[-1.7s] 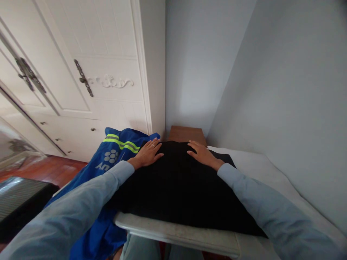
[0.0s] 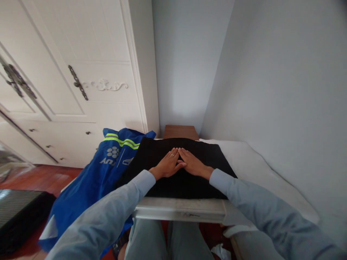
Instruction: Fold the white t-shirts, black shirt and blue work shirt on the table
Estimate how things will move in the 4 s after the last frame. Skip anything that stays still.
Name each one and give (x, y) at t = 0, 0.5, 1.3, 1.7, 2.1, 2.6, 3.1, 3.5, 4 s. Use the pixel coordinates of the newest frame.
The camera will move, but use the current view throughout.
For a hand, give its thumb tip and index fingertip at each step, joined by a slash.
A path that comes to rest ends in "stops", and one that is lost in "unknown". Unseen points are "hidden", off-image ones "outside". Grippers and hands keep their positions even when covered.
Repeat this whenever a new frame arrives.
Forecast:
left hand: (182, 163)/(179, 151) (151, 179)/(150, 165) (122, 192)/(122, 182) (116, 188)/(117, 188) (119, 187)/(118, 185) (117, 184)/(116, 180) (172, 172)/(169, 159) (170, 169)/(163, 160) (170, 168)/(161, 159)
right hand: (179, 161)/(178, 150) (212, 173)/(210, 162) (206, 210)/(198, 191) (228, 212)/(220, 193) (237, 191)/(238, 180) (247, 190)/(244, 183) (203, 168)/(199, 160) (168, 156)/(169, 147) (168, 154)/(170, 147)

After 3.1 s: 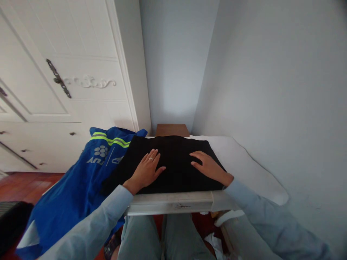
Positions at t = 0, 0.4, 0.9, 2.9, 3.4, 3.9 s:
left hand: (163, 167)/(159, 155) (161, 165)/(154, 157) (161, 164)/(152, 156) (158, 162)/(147, 156) stops
right hand: (192, 161)/(188, 155) (159, 153)/(160, 144) (159, 151)/(161, 144) unknown

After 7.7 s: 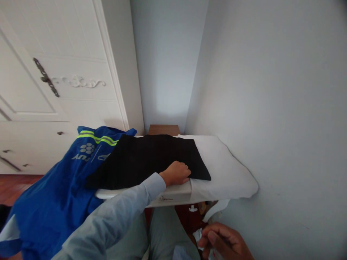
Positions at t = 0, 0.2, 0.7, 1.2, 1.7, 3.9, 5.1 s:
black shirt: (153, 160) (154, 159) (149, 157) (153, 165) (154, 169) outside (78, 164)
left hand: (187, 178)/(186, 176) (186, 167)/(186, 168) (187, 167)/(186, 169) (157, 190)/(154, 176) (97, 192)/(99, 187) (100, 172)/(98, 169) (113, 169)/(109, 166)

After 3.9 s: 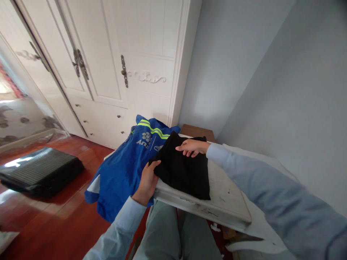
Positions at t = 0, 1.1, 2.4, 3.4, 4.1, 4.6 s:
black shirt: (184, 166) (186, 164) (291, 193) (258, 162) (261, 162) (262, 162)
left hand: (161, 161)/(159, 158) (169, 161)/(165, 157) (245, 152)/(245, 150) (234, 142)/(229, 143) (244, 161)/(235, 164) (236, 155)/(230, 155)
right hand: (174, 149)/(180, 151) (198, 144)/(200, 143) unknown

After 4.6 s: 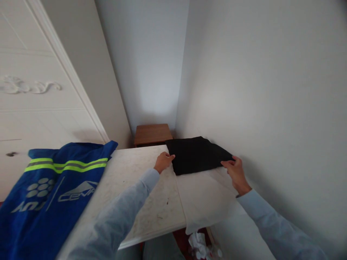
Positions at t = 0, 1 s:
black shirt: (195, 155) (201, 163)
left hand: (175, 156)/(171, 158) (204, 198)/(207, 201)
right hand: (220, 162)/(227, 155) (234, 171)/(222, 175)

